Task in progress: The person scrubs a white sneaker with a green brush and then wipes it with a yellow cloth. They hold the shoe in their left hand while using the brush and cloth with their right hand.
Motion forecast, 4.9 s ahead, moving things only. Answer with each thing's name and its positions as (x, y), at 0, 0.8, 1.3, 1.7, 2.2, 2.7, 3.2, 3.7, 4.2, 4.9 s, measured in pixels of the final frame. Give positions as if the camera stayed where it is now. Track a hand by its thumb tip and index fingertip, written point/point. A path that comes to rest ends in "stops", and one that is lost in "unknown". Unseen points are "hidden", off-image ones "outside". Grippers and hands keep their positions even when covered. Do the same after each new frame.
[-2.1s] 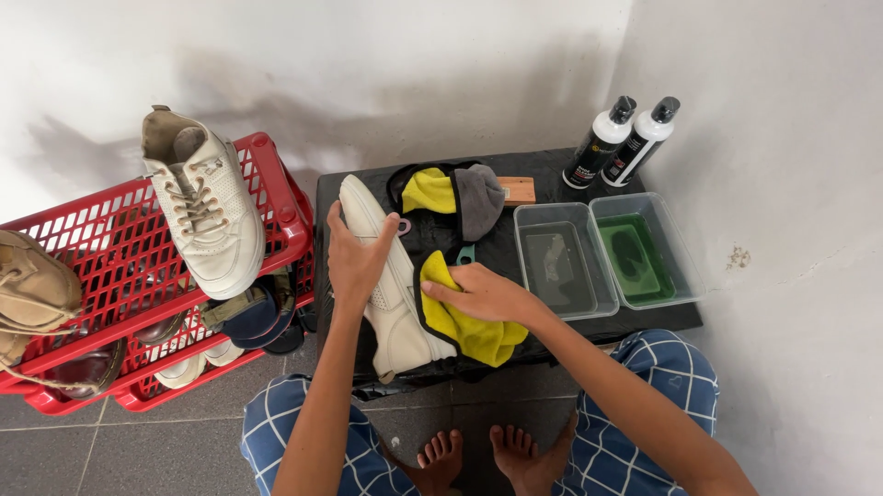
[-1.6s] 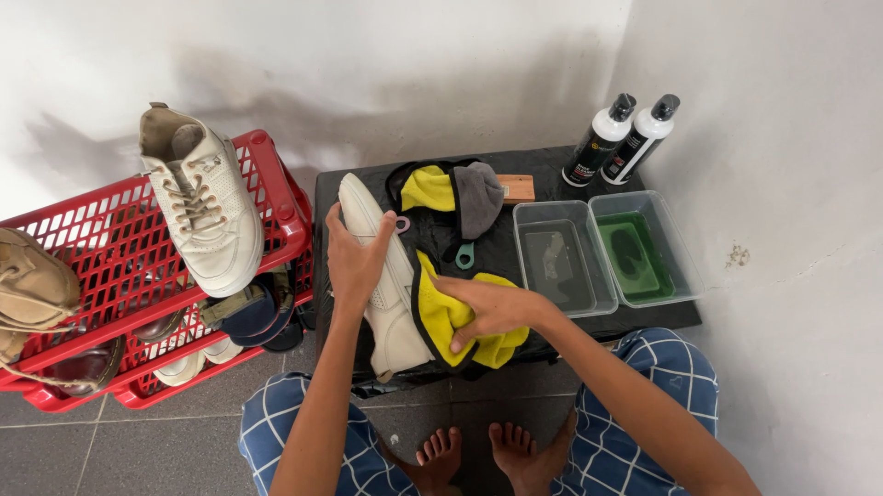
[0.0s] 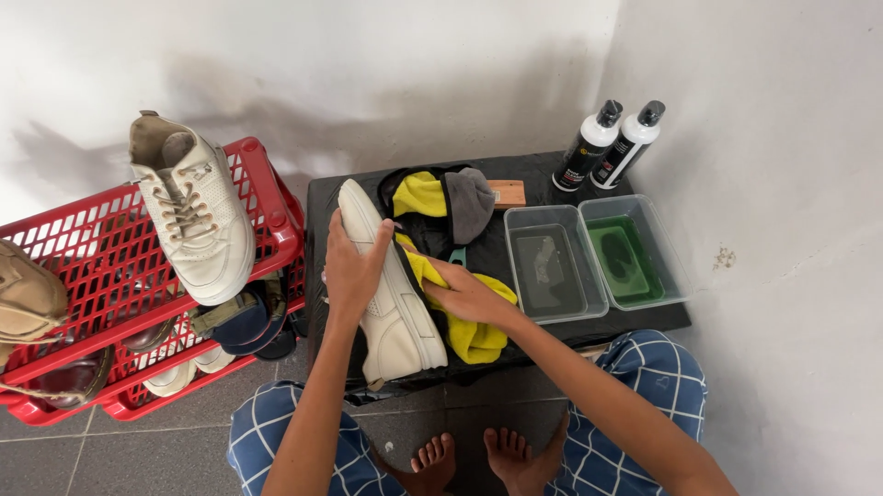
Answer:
yellow and grey cloth: (462, 306) (436, 252) (443, 268) (446, 282) (448, 287) (437, 246) (432, 249) (456, 281) (463, 308) (465, 309)
right hand: (430, 279)/(404, 251) (401, 210)/(383, 200) (402, 228)/(394, 237) (417, 229)/(413, 242) (419, 243)/(413, 249) (416, 193)/(411, 198) (395, 192)/(381, 212) (409, 233)/(429, 267) (420, 295)/(439, 298) (433, 309)/(416, 262)

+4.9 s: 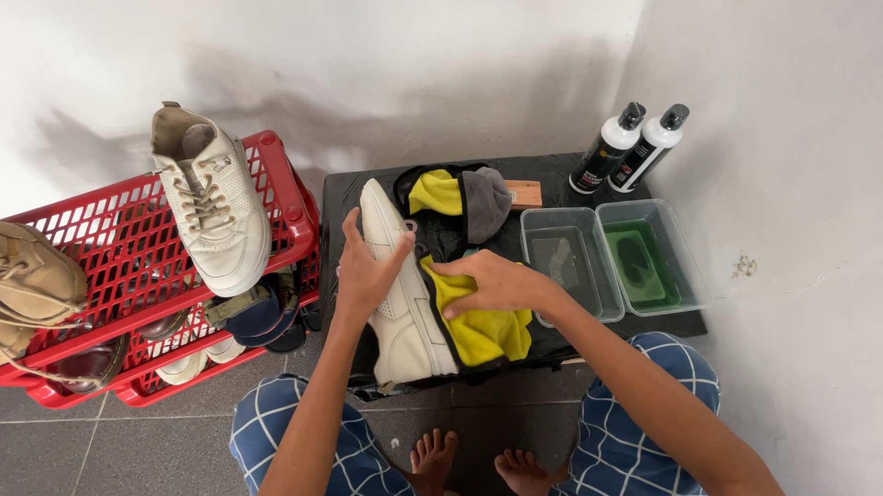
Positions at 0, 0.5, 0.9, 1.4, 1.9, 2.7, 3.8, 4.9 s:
yellow and grey cloth: (477, 316) (474, 300) (475, 303) (479, 305) (477, 311) (474, 299) (457, 280) (463, 295)
right hand: (445, 315)/(429, 265) (430, 296)/(420, 248) (436, 305)/(426, 257) (441, 318)/(425, 259) (453, 348)/(425, 259) (448, 285)/(427, 255) (415, 239)/(407, 230) (417, 235)/(430, 276)

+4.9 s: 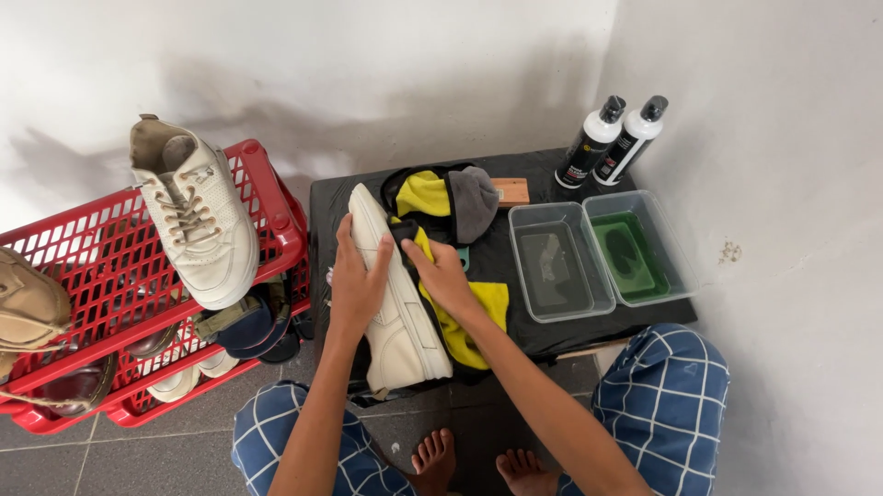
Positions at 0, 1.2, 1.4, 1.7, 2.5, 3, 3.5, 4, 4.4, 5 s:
yellow and grey cloth: (454, 295) (453, 280) (455, 290) (451, 279) (468, 305) (485, 327) (478, 320) (464, 288) (454, 299) (444, 285)
right hand: (404, 237)/(419, 277) (403, 230)/(390, 207) (408, 219)/(404, 220) (384, 205)/(378, 197) (414, 239)/(424, 281) (445, 321)/(439, 311) (440, 319)/(432, 288) (432, 286)/(439, 239) (443, 312)/(430, 279) (417, 254)/(406, 229)

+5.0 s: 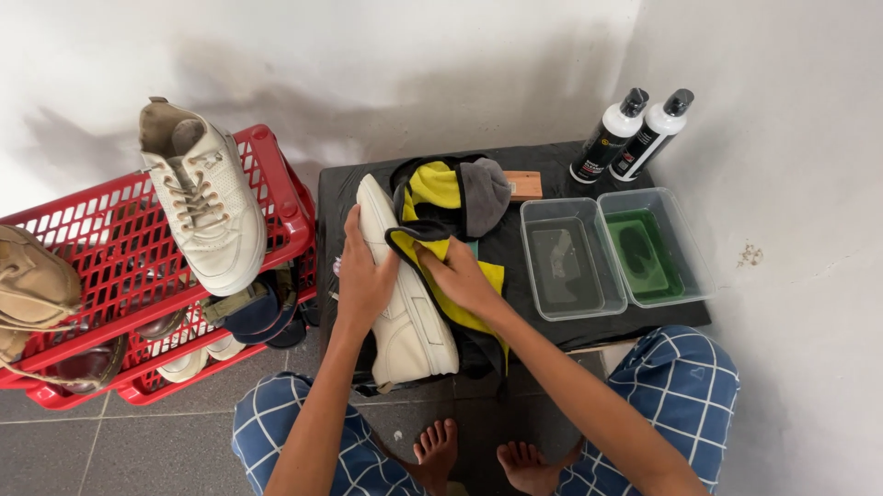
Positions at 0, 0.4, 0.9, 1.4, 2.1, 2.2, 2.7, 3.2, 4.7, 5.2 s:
yellow and grey cloth: (453, 282) (452, 250) (456, 296) (454, 289) (438, 271) (440, 274) (437, 271) (446, 275) stops
right hand: (427, 250)/(416, 225) (449, 205)/(435, 213) (430, 252)/(414, 248) (422, 243)/(407, 237) (393, 208)/(399, 246) (400, 214)/(411, 252) (397, 206)/(413, 244) (416, 219)/(438, 246) (404, 206)/(392, 207) (405, 210)/(397, 218)

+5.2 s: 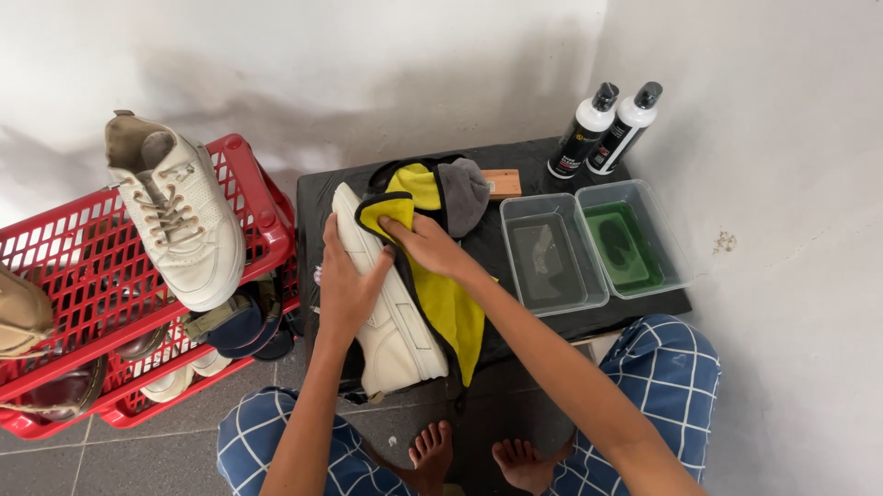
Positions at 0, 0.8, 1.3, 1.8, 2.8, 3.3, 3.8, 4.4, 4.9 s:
right hand: (386, 214)/(379, 222) (374, 205)/(377, 231) (378, 200)/(381, 210) (389, 218)/(400, 248) (382, 218)/(379, 230) (379, 232)/(373, 238) (374, 210)/(376, 230) (370, 204)/(383, 230) (399, 207)/(410, 221)

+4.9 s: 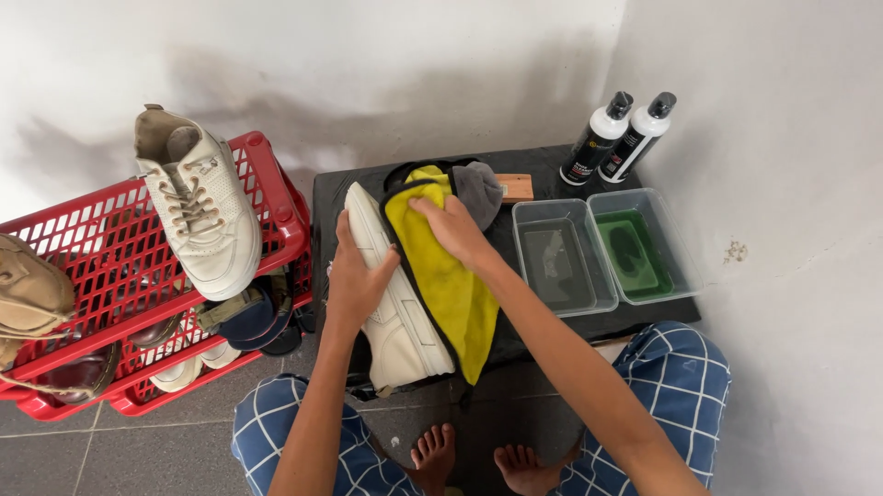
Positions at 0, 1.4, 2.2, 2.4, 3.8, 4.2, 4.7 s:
yellow and grey cloth: (446, 269) (451, 283) (442, 261) (442, 278) (451, 278) (450, 281) (453, 286)
right hand: (411, 202)/(422, 216) (404, 213)/(415, 249) (428, 187)/(441, 211) (389, 224)/(382, 241) (404, 224)/(391, 256) (403, 229)/(391, 249) (405, 232)/(409, 266)

